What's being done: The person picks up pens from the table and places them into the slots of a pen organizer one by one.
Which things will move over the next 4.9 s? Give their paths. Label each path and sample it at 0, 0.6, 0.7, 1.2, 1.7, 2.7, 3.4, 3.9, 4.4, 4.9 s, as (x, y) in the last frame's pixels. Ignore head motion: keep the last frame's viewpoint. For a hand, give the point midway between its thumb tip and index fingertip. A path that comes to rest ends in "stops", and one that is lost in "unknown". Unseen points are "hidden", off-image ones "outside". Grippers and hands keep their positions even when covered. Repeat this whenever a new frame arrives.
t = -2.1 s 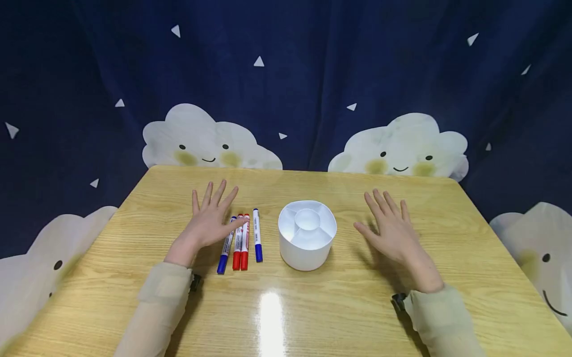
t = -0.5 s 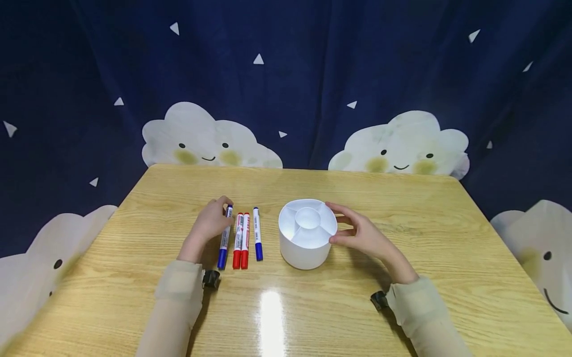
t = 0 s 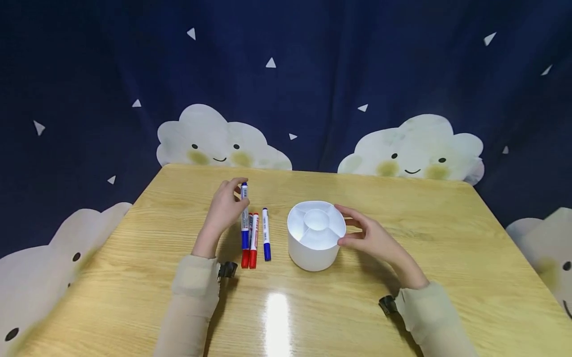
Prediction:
blue-capped marker: (245, 216) (261, 186) (264, 182) (286, 175) (297, 191) (302, 205) stops
left hand: (249, 188) (256, 162) (259, 158) (279, 153) (292, 171) (303, 193) (297, 199) (262, 204) (251, 216) (251, 219)

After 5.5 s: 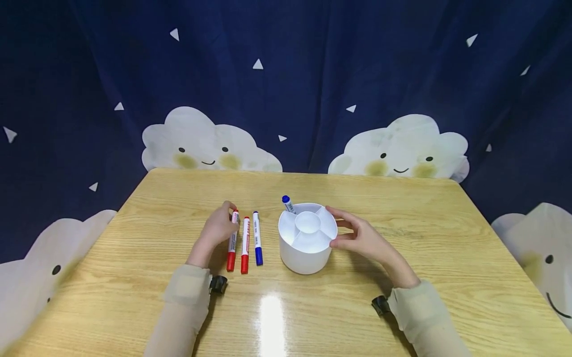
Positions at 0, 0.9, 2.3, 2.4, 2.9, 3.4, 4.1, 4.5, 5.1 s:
red-capped marker: (233, 241) (246, 207) (288, 198) (289, 201) (295, 213) (299, 221) stops
left hand: (238, 216) (245, 184) (279, 176) (281, 179) (289, 194) (296, 209) (295, 213) (279, 204) (256, 204)

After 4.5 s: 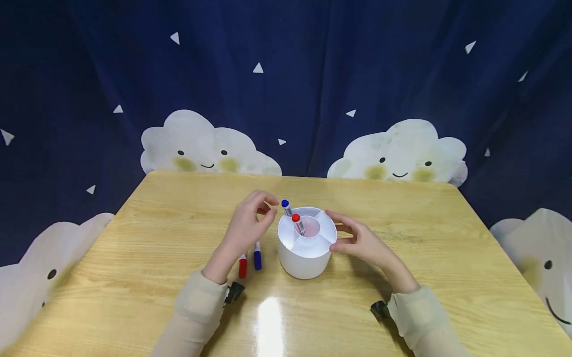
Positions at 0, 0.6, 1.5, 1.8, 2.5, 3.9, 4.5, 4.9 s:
red-capped marker: (243, 261) (243, 261) (244, 249) (244, 250) (242, 236) (261, 202) (276, 213) (281, 223)
left hand: (278, 207) (255, 208) (248, 227) (248, 227) (246, 210) (256, 179) (272, 191) (279, 201)

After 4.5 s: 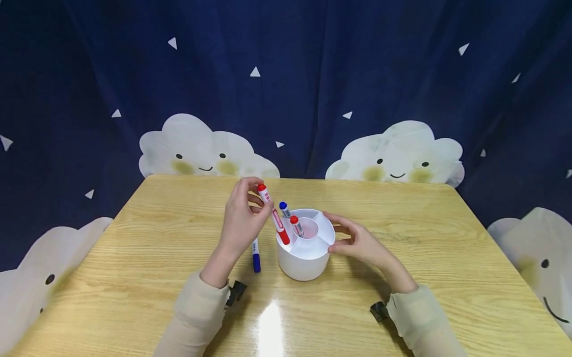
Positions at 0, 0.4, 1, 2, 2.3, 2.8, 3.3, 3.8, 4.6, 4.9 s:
red-capped marker: (274, 215) (280, 225) (283, 233) stops
blue-capped marker: (256, 251) (256, 251) (256, 251) (256, 251) (256, 251) (256, 246) (255, 246) (254, 241) (258, 227) (260, 223)
left hand: (270, 192) (277, 202) (282, 214) (268, 211) (263, 214) (257, 221) (257, 224) (256, 216) (256, 201) (257, 195)

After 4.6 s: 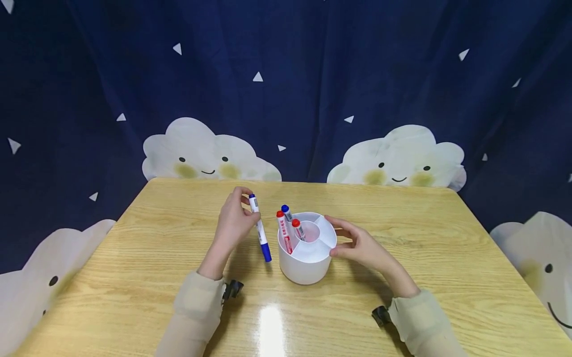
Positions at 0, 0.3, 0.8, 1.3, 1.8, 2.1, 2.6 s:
blue-capped marker: (260, 228) (263, 223) (275, 218) (296, 220) (301, 235) (301, 240) (300, 247)
left hand: (257, 204) (259, 197) (266, 192) (284, 201) (292, 217) (295, 229) (299, 242)

